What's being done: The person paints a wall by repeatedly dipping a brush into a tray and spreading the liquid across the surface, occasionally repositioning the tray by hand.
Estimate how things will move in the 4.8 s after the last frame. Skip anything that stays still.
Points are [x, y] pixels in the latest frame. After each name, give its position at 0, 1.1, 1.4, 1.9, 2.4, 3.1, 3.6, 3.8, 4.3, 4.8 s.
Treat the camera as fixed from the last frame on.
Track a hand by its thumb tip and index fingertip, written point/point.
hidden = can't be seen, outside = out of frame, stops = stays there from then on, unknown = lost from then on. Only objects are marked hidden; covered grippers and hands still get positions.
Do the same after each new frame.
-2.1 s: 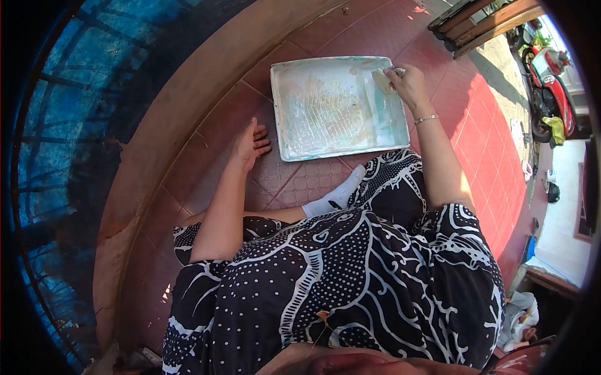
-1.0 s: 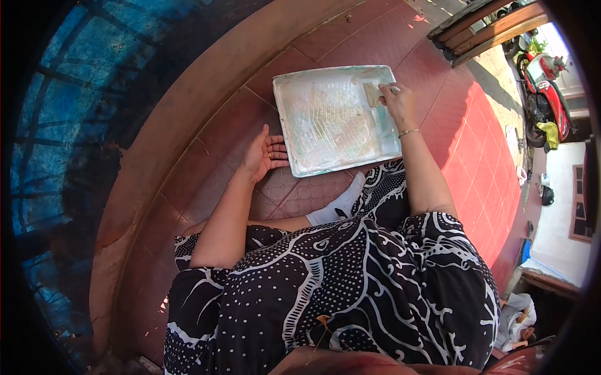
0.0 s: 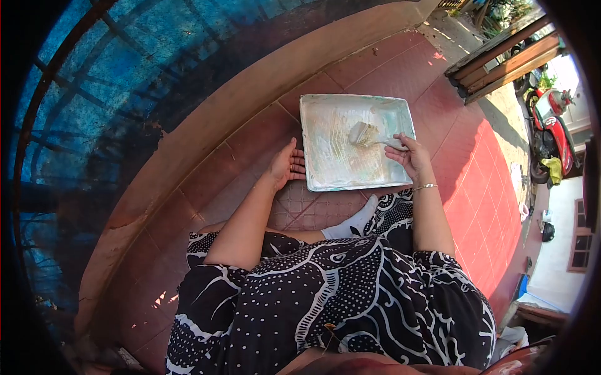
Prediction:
wide paintbrush: [373, 138] [375, 140] [378, 135] [386, 130] [385, 125] [368, 117] [375, 131] [378, 126] [372, 130] [368, 134]
left hand: [294, 135]/[306, 152] [295, 134]/[304, 153] [295, 134]/[304, 153] [295, 135]/[304, 154] [298, 135]/[308, 157] [293, 132]/[304, 152] [291, 131]/[301, 151] [289, 131]/[299, 151] [286, 129]/[300, 150] [283, 129]/[298, 149]
right hand: [402, 132]/[396, 133] [382, 152]/[389, 147] [394, 151]/[385, 155] [395, 145]/[396, 143] [397, 131]/[395, 131] [373, 126]/[373, 123] [390, 144]/[383, 139] [395, 143]/[386, 138] [387, 144]/[383, 144] [387, 146]/[381, 146]

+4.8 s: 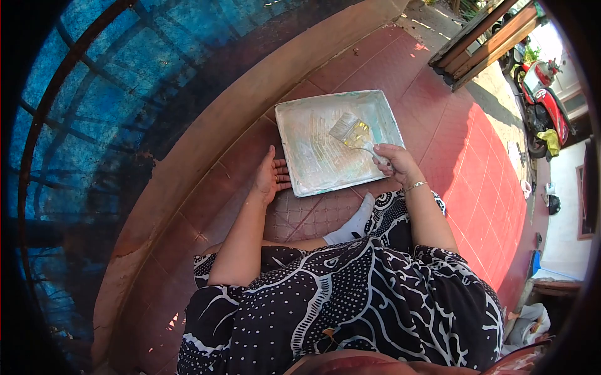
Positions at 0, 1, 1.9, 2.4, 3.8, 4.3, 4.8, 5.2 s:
wide paintbrush: [357, 136] [369, 136] [382, 103] [350, 35] [304, 82] [360, 40] [310, 74] [332, 55]
left hand: [272, 143]/[289, 160] [269, 144]/[288, 161] [270, 147]/[287, 164] [271, 149]/[287, 164] [274, 153]/[287, 167] [273, 155]/[286, 168] [281, 155]/[290, 166] [275, 154]/[285, 168]
right hand: [377, 146]/[371, 146] [384, 143]/[382, 146] [396, 115]/[390, 119] [351, 43]/[354, 42] [319, 89]/[316, 86] [358, 46]/[358, 48] [314, 85]/[314, 82] [337, 67]/[336, 61]

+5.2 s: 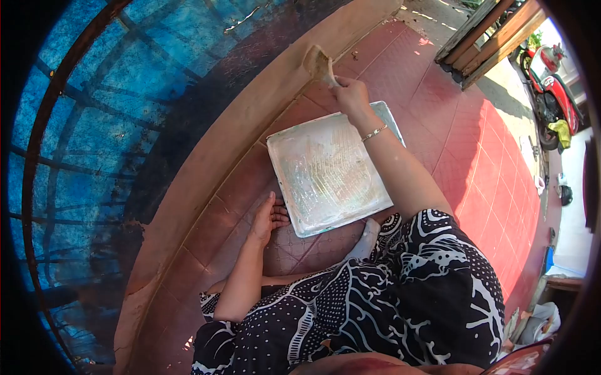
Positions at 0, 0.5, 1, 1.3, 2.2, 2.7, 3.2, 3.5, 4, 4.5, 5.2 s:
wide paintbrush: [324, 69] [300, 83] [327, 70] [300, 66] [270, 93] [186, 233] [331, 68] [296, 93] [214, 197] [321, 69] [195, 226]
left hand: [270, 190]/[283, 201] [277, 187]/[287, 198] [278, 188]/[285, 197] [280, 187]/[283, 194] [287, 186]/[284, 202] [283, 195]/[280, 203] [301, 198]/[291, 206] [311, 208]/[303, 215] [305, 208]/[302, 201] [312, 208]/[305, 206] [311, 212]/[297, 194]
right hand: [331, 83]/[330, 75] [308, 102]/[308, 93] [333, 85]/[334, 74] [302, 84]/[303, 76] [275, 114]/[275, 107] [213, 240]/[204, 224] [326, 72]/[327, 78] [294, 105]/[295, 110] [230, 205]/[228, 204] [319, 72]/[318, 73] [212, 232]/[211, 229]

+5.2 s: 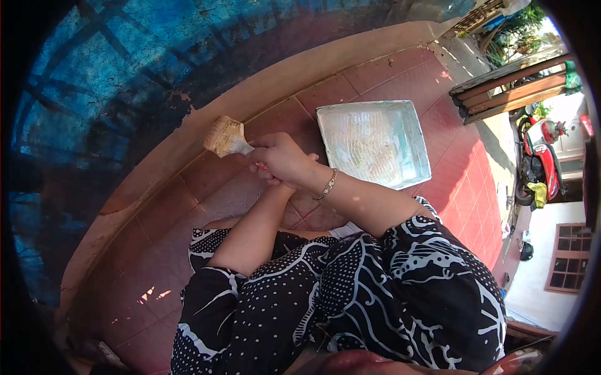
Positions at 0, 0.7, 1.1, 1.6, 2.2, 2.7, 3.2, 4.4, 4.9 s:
wide paintbrush: [233, 141] [236, 131] [309, 97] [192, 160] [379, 125] [392, 124] [400, 124] [417, 146] [413, 142]
left hand: [331, 172]/[317, 155] [337, 175]/[316, 156] [334, 170]/[320, 156] [334, 167]/[313, 153] [327, 157]/[315, 154] [327, 152]/[328, 149] [326, 150]/[322, 149] [331, 155]/[327, 157] [334, 154]/[336, 160]
right hand: [253, 151]/[248, 150] [247, 153]/[248, 147] [316, 122]/[312, 111] [210, 182]/[211, 172] [397, 146]/[391, 133] [403, 124]/[404, 124] [410, 128]/[410, 127] [426, 147]/[427, 148] [423, 136]/[423, 136]

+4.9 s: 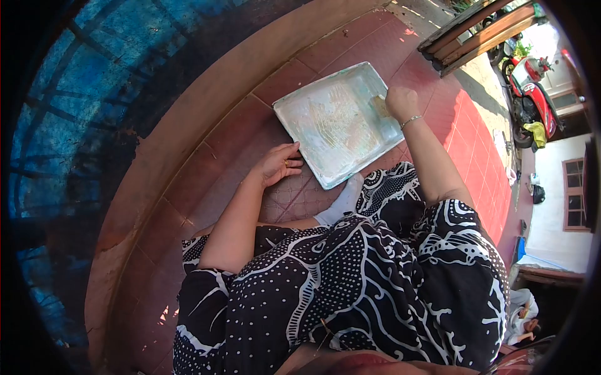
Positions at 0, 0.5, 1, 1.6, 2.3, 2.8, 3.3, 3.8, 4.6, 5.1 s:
white paint tray: [339, 124] [340, 123] [332, 124] [328, 123] [324, 121] [330, 119] [330, 119] [327, 118] stops
wide paintbrush: [381, 106] [340, 115] [324, 143] [327, 114] [343, 61] [249, 82] [246, 66] [330, 17] [278, 38] [337, 26]
left hand: [296, 140]/[303, 145] [289, 131]/[303, 139] [277, 123]/[292, 133] [271, 121]/[285, 133] [261, 118]/[271, 132] [266, 126]/[274, 135] [265, 135]/[272, 144] [272, 136]/[277, 146] stops
right hand: [390, 97]/[391, 98] [351, 117]/[353, 119] [343, 134]/[344, 128] [350, 110]/[350, 108] [353, 76]/[349, 72] [257, 99]/[260, 89] [278, 69]/[274, 61] [330, 30]/[335, 26] [300, 44]/[297, 38] [336, 34]/[336, 32]

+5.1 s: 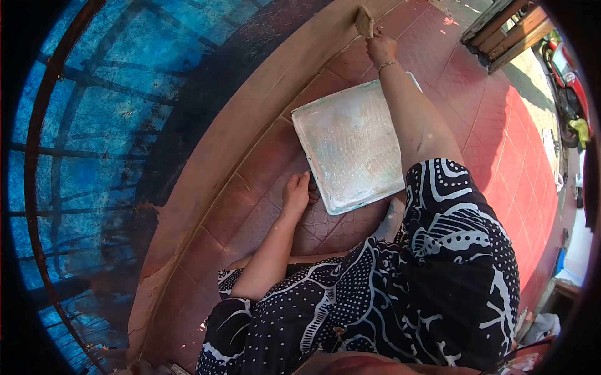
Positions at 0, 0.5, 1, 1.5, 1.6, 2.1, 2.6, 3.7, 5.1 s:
wide paintbrush: [366, 25] [246, 180] [325, 66] [369, 33] [350, 39] [267, 148] [352, 42] [358, 45] [340, 123]
left hand: [306, 169]/[310, 178] [311, 171]/[310, 170] [317, 176]/[319, 182] [322, 177]/[323, 171] [324, 178]/[323, 169] [328, 182]/[327, 176] [323, 176]/[320, 173] [318, 173]/[319, 170] [314, 169]/[320, 166]
right hand: [367, 36]/[366, 32] [277, 179]/[270, 165] [346, 74]/[343, 66] [366, 44]/[364, 44] [353, 51]/[351, 50] [289, 160]/[288, 149] [357, 57]/[361, 59] [376, 60]/[372, 56] [359, 122]/[362, 122]

